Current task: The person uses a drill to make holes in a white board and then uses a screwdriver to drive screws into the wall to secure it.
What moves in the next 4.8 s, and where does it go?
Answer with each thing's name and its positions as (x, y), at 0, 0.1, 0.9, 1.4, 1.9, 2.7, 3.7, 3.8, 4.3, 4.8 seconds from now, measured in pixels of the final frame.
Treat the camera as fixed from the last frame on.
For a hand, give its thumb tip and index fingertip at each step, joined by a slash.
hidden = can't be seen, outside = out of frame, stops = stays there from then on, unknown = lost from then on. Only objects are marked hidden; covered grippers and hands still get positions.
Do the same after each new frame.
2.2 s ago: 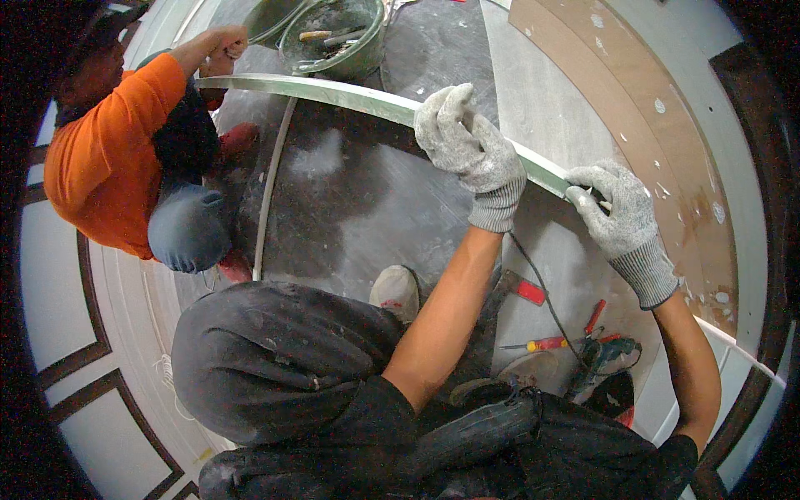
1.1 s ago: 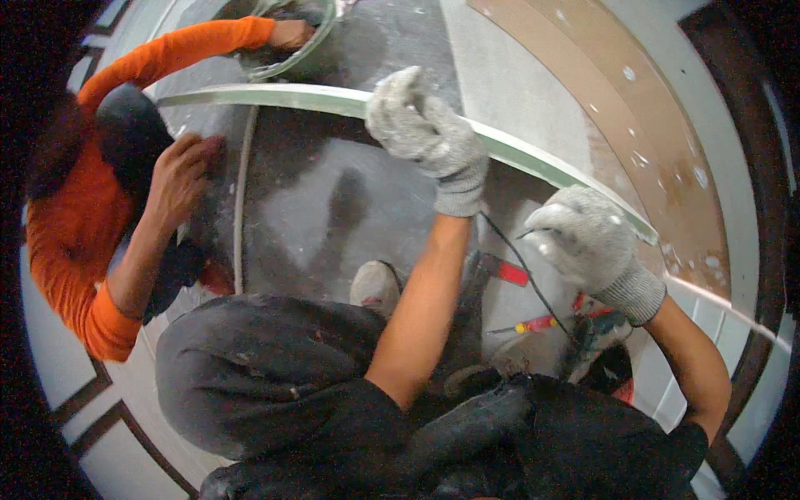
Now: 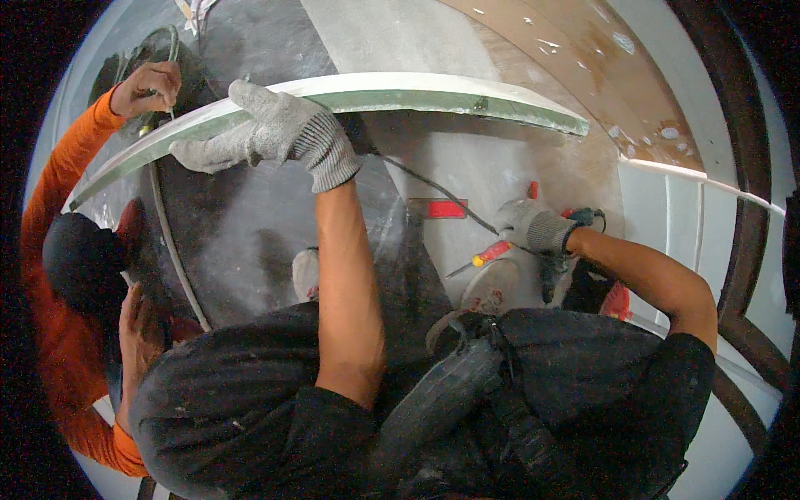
long white board: (325, 95) (323, 96) (281, 110) (274, 114) (284, 114) (303, 106) (322, 111) (333, 107) (329, 105) (355, 102)
teal corded electric drill: (562, 256) (562, 256) (562, 256) (562, 256) (562, 256) (564, 243) (564, 235) (571, 232) (569, 245) (580, 254)
left hand: (250, 82)/(184, 129) (249, 84)/(182, 136) (242, 103)/(188, 162) (250, 112)/(211, 157) (257, 117)/(225, 152) (258, 113)/(218, 145) (241, 118)/(234, 120) (243, 109)/(233, 117) (263, 132)/(224, 124) (250, 116)/(227, 121)
right hand: (507, 234)/(508, 229) (505, 227)/(506, 221) (525, 201)/(525, 195) (525, 200)/(524, 191) (553, 218)/(550, 207) (568, 232)/(592, 211) (539, 261)/(578, 217) (539, 261)/(579, 218) (565, 240)/(581, 208) (563, 235)/(554, 217)

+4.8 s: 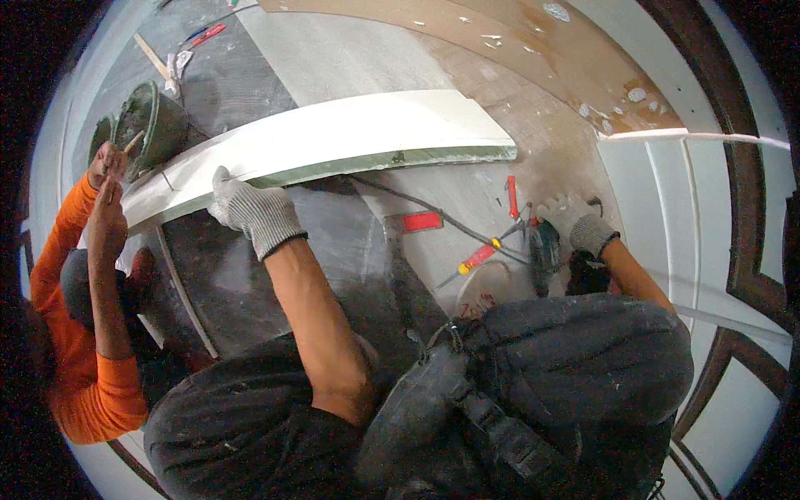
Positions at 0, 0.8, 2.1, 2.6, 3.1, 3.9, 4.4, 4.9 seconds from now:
long white board: (306, 137) (255, 173) (264, 189) stops
teal corded electric drill: (546, 240) (562, 201) (696, 161) (725, 216) (672, 209) (551, 202) (521, 200) (505, 201)
small dark screw: hidden (243, 280) (243, 280) (242, 278) (330, 220) (450, 156) (437, 165) (435, 175)
left hand: (211, 171)/(195, 178) (222, 174)/(219, 171) (483, 193)/(471, 171) (237, 299)/(228, 280) (241, 245)/(239, 241) (427, 154)/(440, 161) (420, 156)/(440, 161) (425, 161)/(445, 166)
right hand: (544, 224)/(531, 208) (599, 218)/(599, 185) (713, 158)/(703, 131) (761, 179)/(735, 130) unknown

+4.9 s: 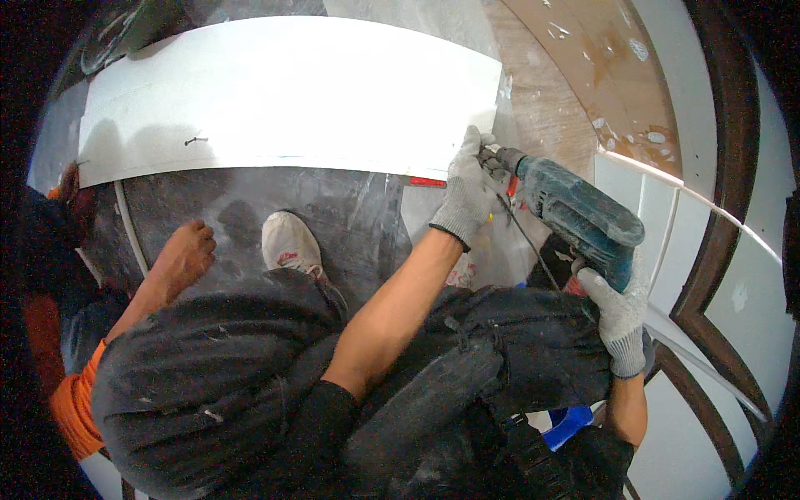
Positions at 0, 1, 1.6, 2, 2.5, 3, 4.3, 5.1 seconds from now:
teal corded electric drill: (578, 210) (552, 193) (548, 193) (569, 201) (564, 195) (562, 191) (558, 184) (557, 180)
small dark screw: (482, 147) (460, 146) (462, 147) (452, 143) stops
left hand: (471, 129)/(490, 141) (473, 148)/(490, 147) (470, 148)/(493, 149) (525, 152)/(519, 149) (574, 182)/(561, 168) (566, 172)/(559, 161) (563, 175)/(551, 150) (554, 161)/(550, 145)
right hand: (583, 274)/(601, 234) (566, 250)/(583, 204) (566, 243)/(581, 194) (573, 240)/(583, 199) (570, 239)/(579, 189) (574, 245)/(582, 182) (576, 223)/(572, 166) (579, 205)/(573, 159)

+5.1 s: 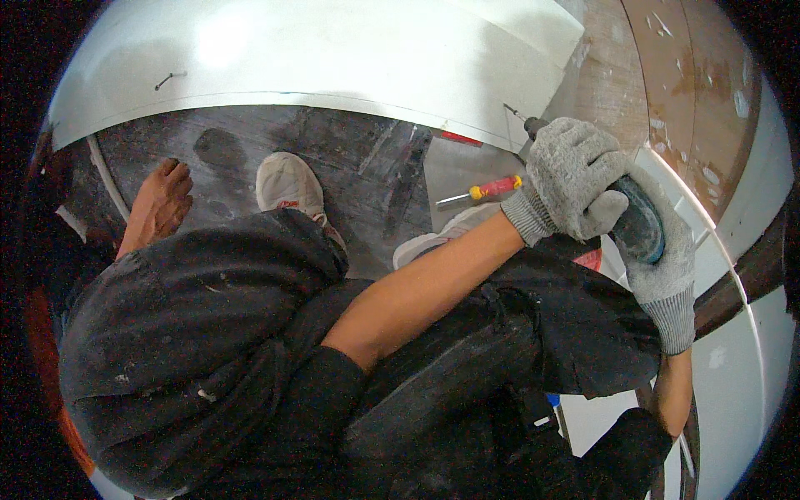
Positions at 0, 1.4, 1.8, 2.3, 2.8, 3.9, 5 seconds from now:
long white board: (310, 47) (310, 47) (313, 14) (340, 15) (354, 20) (370, 14) (327, 3)
teal corded electric drill: (619, 206) (604, 191) (649, 259) (752, 278) (745, 328) (592, 130) (602, 142)
try square with red handle: (460, 139) (460, 139) (460, 139) (460, 139) (460, 139) (460, 139) (505, 116)
left hand: (630, 199)/(628, 170) (412, 92)/(390, 98) (366, 66)/(390, 57) (359, 69)/(377, 55) (329, 80)/(344, 65) (363, 111)/(327, 102) (321, 74)/(326, 66)
right hand: (627, 235)/(639, 185) (619, 218)/(626, 164) (660, 299)/(682, 256) (739, 290)/(769, 299) (738, 270)/(765, 265) (587, 151)/(603, 132) (497, 121)/(504, 96)

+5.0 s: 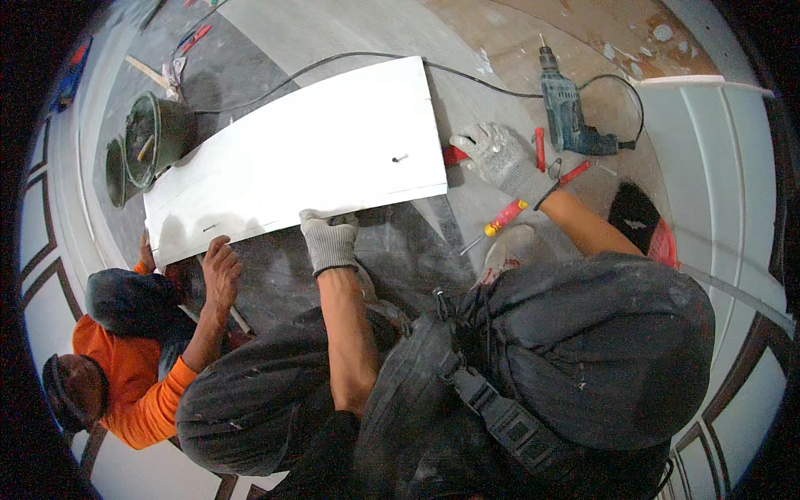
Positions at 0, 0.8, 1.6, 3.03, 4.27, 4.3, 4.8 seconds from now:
long white board: (300, 150) (295, 155) (278, 166) stops
teal corded electric drill: (565, 110) (565, 110) (567, 103) (458, 219) (447, 200) stops
left hand: (318, 201)/(322, 194) (316, 203)/(322, 205) (481, 157)/(484, 155) (423, 177)/(448, 178) (409, 163)/(438, 170) stops
right hand: (472, 165)/(461, 140) (486, 169)/(480, 137) (579, 146)/(583, 94) (493, 232)/(445, 163) (487, 211)/(436, 147) stops

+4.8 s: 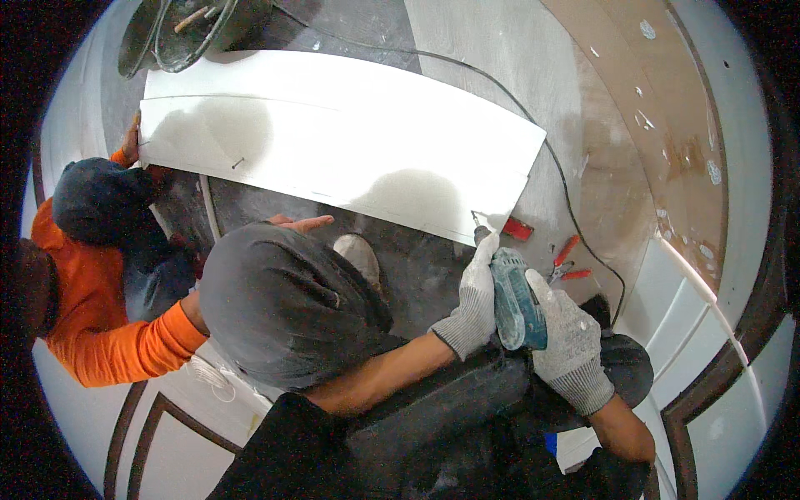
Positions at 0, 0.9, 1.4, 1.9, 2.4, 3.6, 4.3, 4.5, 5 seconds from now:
long white board: (338, 129) (338, 129) (338, 129) (338, 129) (338, 129) (354, 134) stops
teal corded electric drill: (515, 297) (514, 302) (515, 303) (519, 304) (534, 286) (595, 221) (596, 229) stops
red and yellow screwdriver: (520, 281) (520, 281) (520, 281) (520, 281) (520, 281) (520, 281) (519, 272) (486, 219) hidden
left hand: (493, 236)/(509, 248) (501, 246)/(509, 256) (499, 245)/(505, 257) (498, 246)/(505, 258) (501, 226)/(519, 235) (421, 216)/(426, 211) (433, 205)/(443, 207) stops
right hand: (538, 327)/(539, 271) (541, 320)/(535, 268) (545, 316)/(535, 267) (546, 318)/(537, 266) (569, 302)/(550, 245) (586, 253)/(608, 237) (527, 251)/(531, 247) (522, 196)/(523, 193) (543, 183)/(550, 176)

